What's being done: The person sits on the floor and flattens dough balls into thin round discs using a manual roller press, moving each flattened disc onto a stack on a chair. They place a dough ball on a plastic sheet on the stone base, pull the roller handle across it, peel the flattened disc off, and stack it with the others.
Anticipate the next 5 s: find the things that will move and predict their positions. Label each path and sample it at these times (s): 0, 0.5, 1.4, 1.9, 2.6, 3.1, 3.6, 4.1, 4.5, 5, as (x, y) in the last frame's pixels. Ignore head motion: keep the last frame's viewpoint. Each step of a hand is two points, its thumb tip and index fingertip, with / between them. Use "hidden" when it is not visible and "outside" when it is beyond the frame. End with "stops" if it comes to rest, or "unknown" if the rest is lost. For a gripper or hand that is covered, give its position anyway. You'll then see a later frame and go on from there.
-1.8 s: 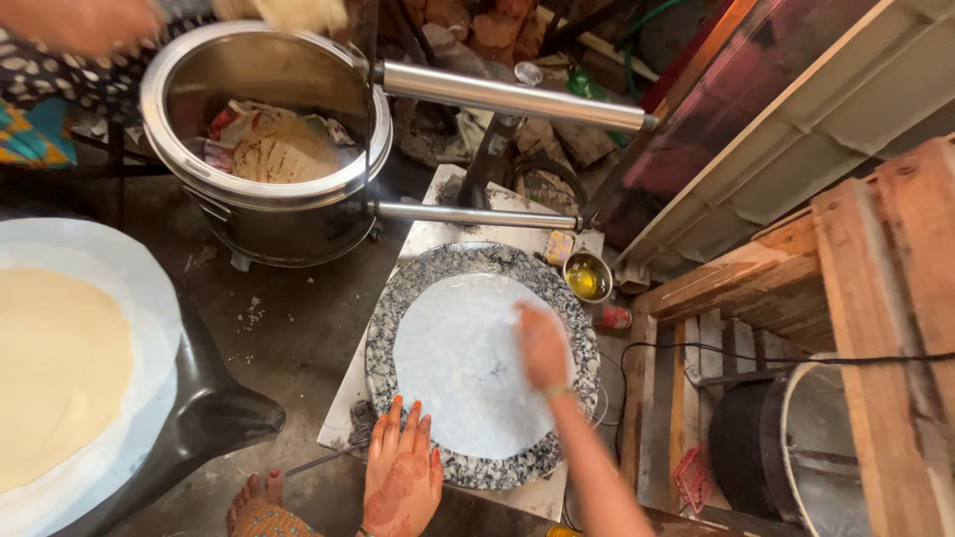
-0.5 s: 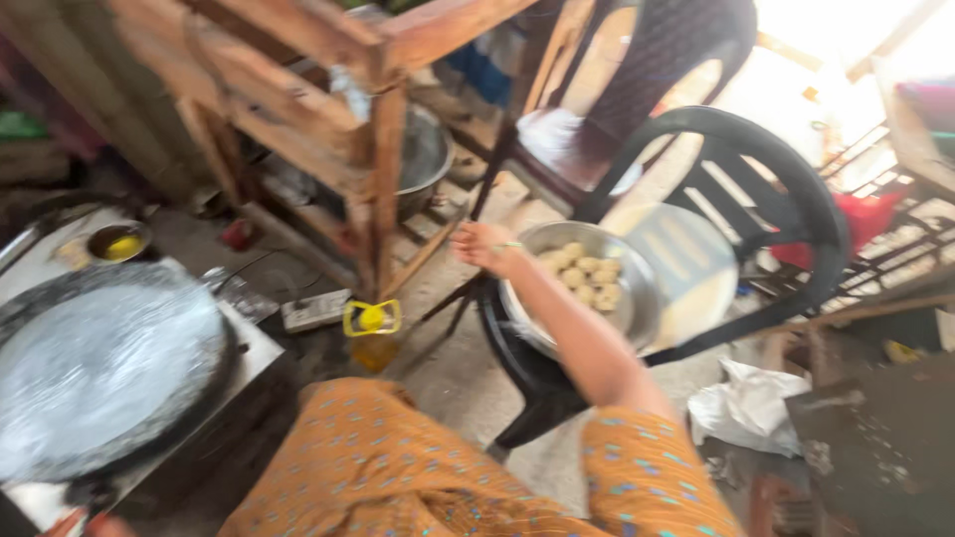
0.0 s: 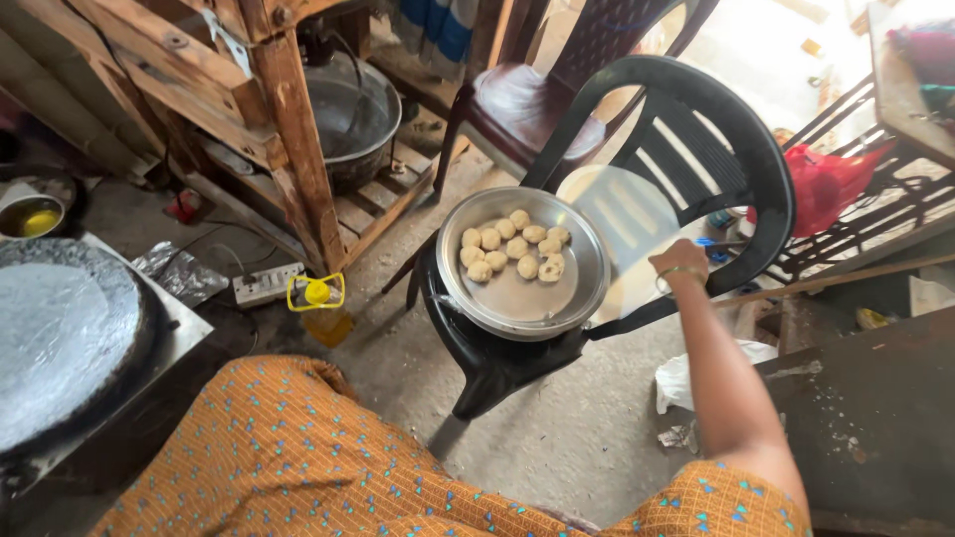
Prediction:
round translucent plastic sheet: (624, 239) (619, 227) (624, 228) (613, 209) (640, 219) (623, 185) (616, 183) (431, 161) (366, 192) (357, 233)
right hand: (647, 254)/(675, 250) (625, 256)/(640, 260) (641, 186)/(649, 193) (641, 192)/(648, 198) (677, 234)/(692, 233) (661, 186)/(671, 185) (646, 176)/(658, 180) (467, 128)/(466, 128) (373, 187)/(368, 174) (329, 295)/(324, 220)

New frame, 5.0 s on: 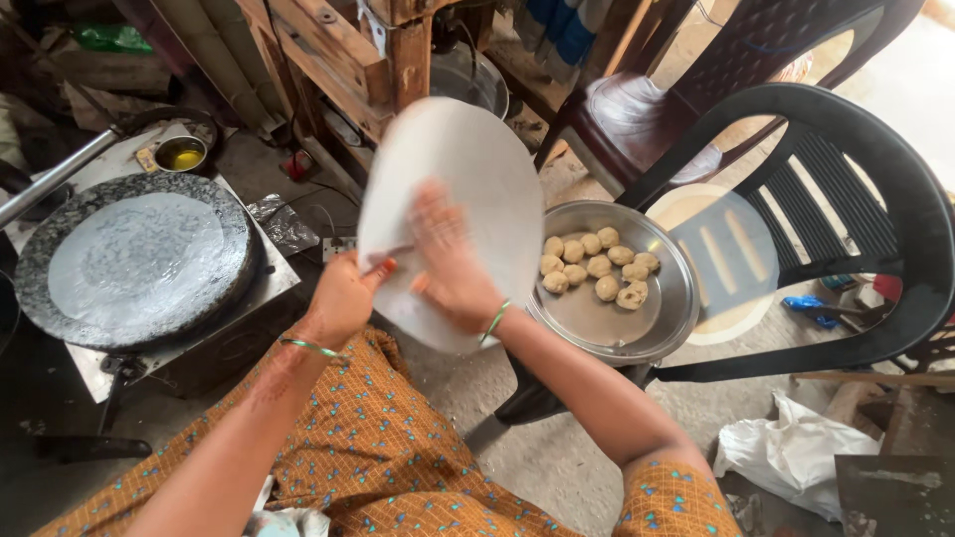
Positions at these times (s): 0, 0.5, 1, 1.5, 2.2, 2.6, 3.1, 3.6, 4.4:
round translucent plastic sheet: (451, 221) (195, 225) (28, 283) outside (16, 313) (21, 305) (7, 314) (1, 311) (22, 302)
piece of dough: (575, 274) (576, 272) (606, 235) (310, 256) (150, 243) (142, 250) (129, 259) (149, 245) (136, 248)
left hand: (386, 265)/(391, 259) (189, 284)/(180, 266) (13, 372)/outside outside (49, 346)/(48, 337) (55, 342)/(52, 334) (44, 348)/(42, 338) (38, 347)/(36, 338) (56, 344)/(55, 336)
right hand: (414, 276)/(424, 203) (574, 279)/(565, 260) (606, 218)/(594, 213) (315, 261)/(303, 261) (158, 246)/(143, 223) (149, 274)/(133, 251) (128, 255)/(134, 225) (116, 271)/(105, 234) (193, 232)/(215, 233)

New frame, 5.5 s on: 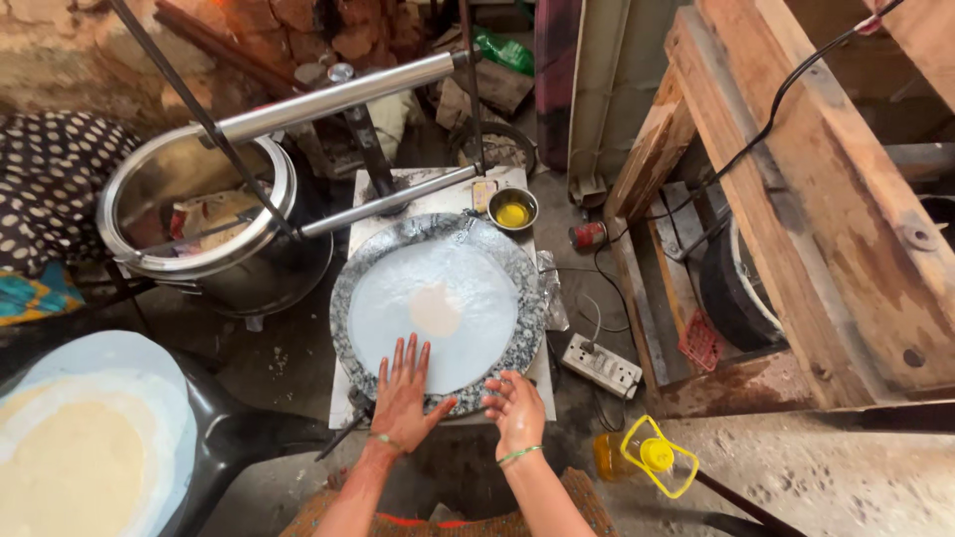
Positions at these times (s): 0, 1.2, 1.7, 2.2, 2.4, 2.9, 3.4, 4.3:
steel roller frame with handle: (334, 97) (334, 97) (346, 122) (360, 152) (433, 196) (428, 295) stops
dark reddish-brown stick: (742, 504) (742, 504) (742, 504) (742, 504) (742, 504) (739, 507) (758, 513) (655, 436)
left hand: (455, 395)/(421, 336) (420, 172)/(361, 103) unknown
right hand: (515, 377)/(502, 379) (503, 388)/(481, 401) (509, 400)/(488, 415) (519, 370)/(499, 384) (603, 350)/(588, 356) (780, 517)/(799, 515) outside (661, 451)/(672, 455)

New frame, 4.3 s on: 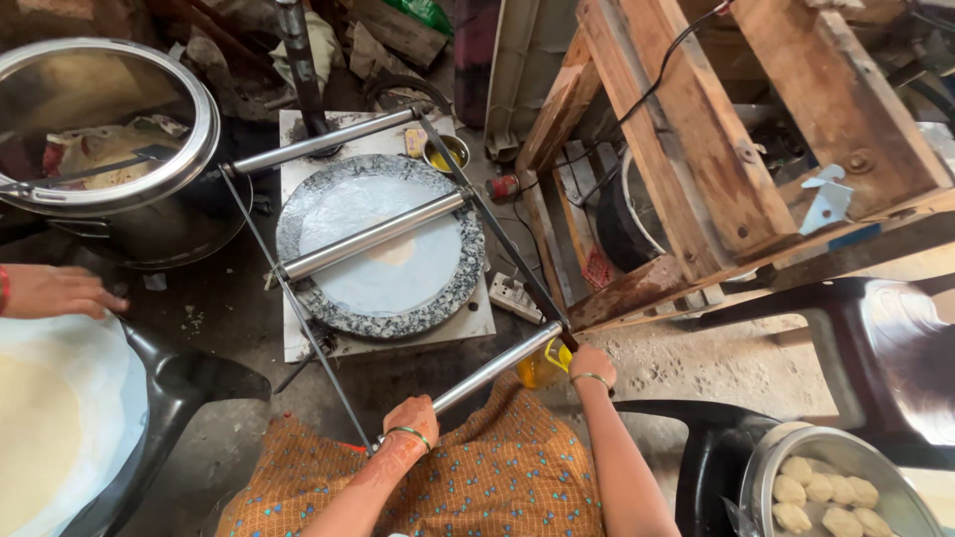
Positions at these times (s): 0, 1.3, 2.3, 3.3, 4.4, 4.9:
dark reddish-brown stick: (570, 342) (564, 345) (560, 348) (553, 346) (639, 383) (648, 388)
left hand: (436, 421)/(426, 411) (441, 414)/(425, 411) (436, 416)/(424, 410) (437, 411)/(434, 410) (433, 409)/(408, 415) (427, 414)/(405, 417)
right hand: (577, 349)/(584, 352) (567, 357)/(575, 359) (573, 357)/(573, 360) (562, 352)/(564, 355) (676, 394)/(673, 398) (673, 397)/(675, 398)

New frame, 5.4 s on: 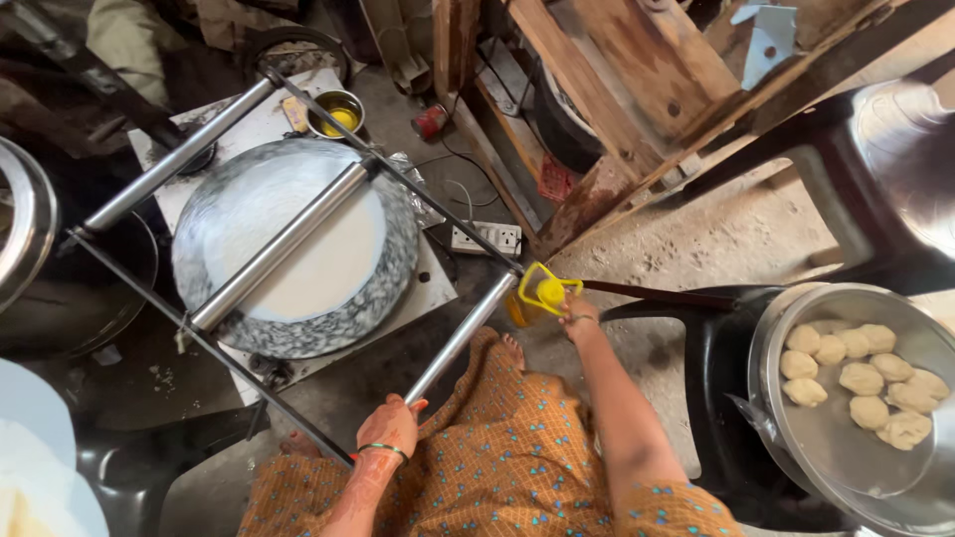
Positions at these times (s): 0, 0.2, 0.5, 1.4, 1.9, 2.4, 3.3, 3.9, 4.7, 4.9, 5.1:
round translucent plastic sheet: (295, 243) (295, 243) (295, 243) (295, 243) (295, 243) (305, 238) (278, 230) (326, 295) (312, 292) stops
round translucent plastic sheet: (295, 243) (295, 243) (295, 243) (295, 243) (295, 243) (305, 239) (277, 228) (327, 294) (317, 288) stops
piece of dough: (306, 251) (306, 251) (306, 251) (306, 251) (306, 251) (301, 248) (275, 232) (322, 297) (314, 293) stops
steel roller frame with handle: (281, 246) (284, 245) (283, 243) hidden hidden (51, 93) (183, 153) stops
oil bottle with yellow cap and handle: (540, 297) (561, 338) (604, 404) hidden hidden hidden hidden hidden hidden hidden hidden
right hand: (561, 284)/(561, 289) (584, 326)/(584, 333) (621, 390)/(635, 405) (381, 287)/(381, 282) (394, 284)/(396, 277) (395, 271)/(391, 276) (383, 247)/(367, 258) (401, 290)/(380, 289) (410, 263)/(370, 274) (407, 264)/(372, 273) (400, 266)/(371, 266)

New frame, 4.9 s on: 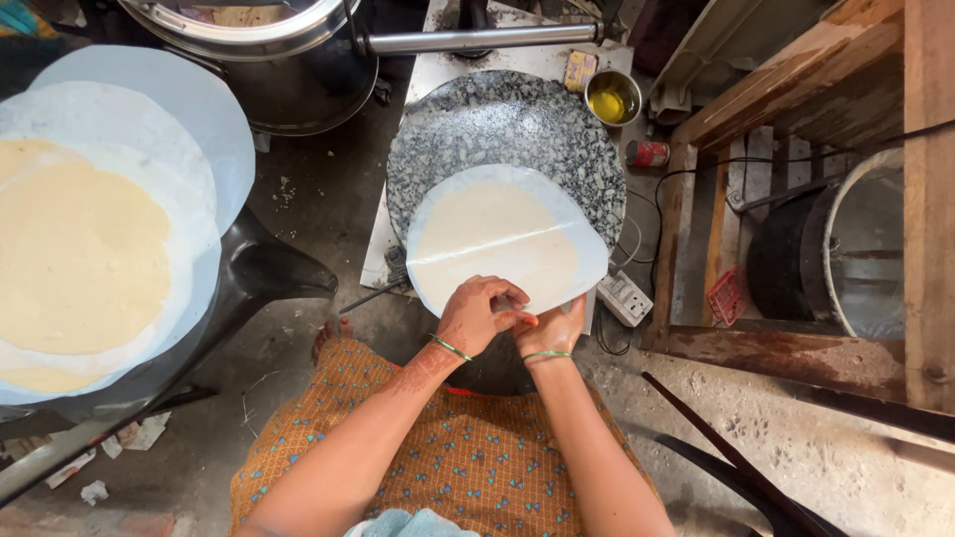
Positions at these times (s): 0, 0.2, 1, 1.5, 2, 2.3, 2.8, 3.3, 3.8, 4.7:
round translucent plastic sheet: (504, 248) (506, 248) (502, 246) (516, 265) (499, 248) (519, 224) (506, 194) stops
round translucent plastic sheet: (504, 245) (506, 245) (500, 239) (494, 216) (316, 142) outside (45, 262) stops
piece of dough: (497, 245) (497, 245) (493, 243) (498, 230) (316, 160) outside (46, 263) stops
left hand: (531, 321)/(521, 302) (525, 325)/(517, 301) (508, 302)/(504, 294) (462, 246)/(470, 240) (185, 184)/(177, 172) outside (285, 266)/(245, 263) (473, 276)/(454, 267) (470, 283)/(461, 277) (457, 272)/(444, 251)
right hand: (583, 279)/(544, 260) (577, 276)/(549, 254) (596, 273)/(560, 247) (557, 288)/(555, 281) (567, 276)/(568, 257) (569, 258)/(573, 241) (552, 226)/(545, 210) (555, 240)/(558, 231) (597, 247)/(609, 237) (597, 101)/(583, 117)

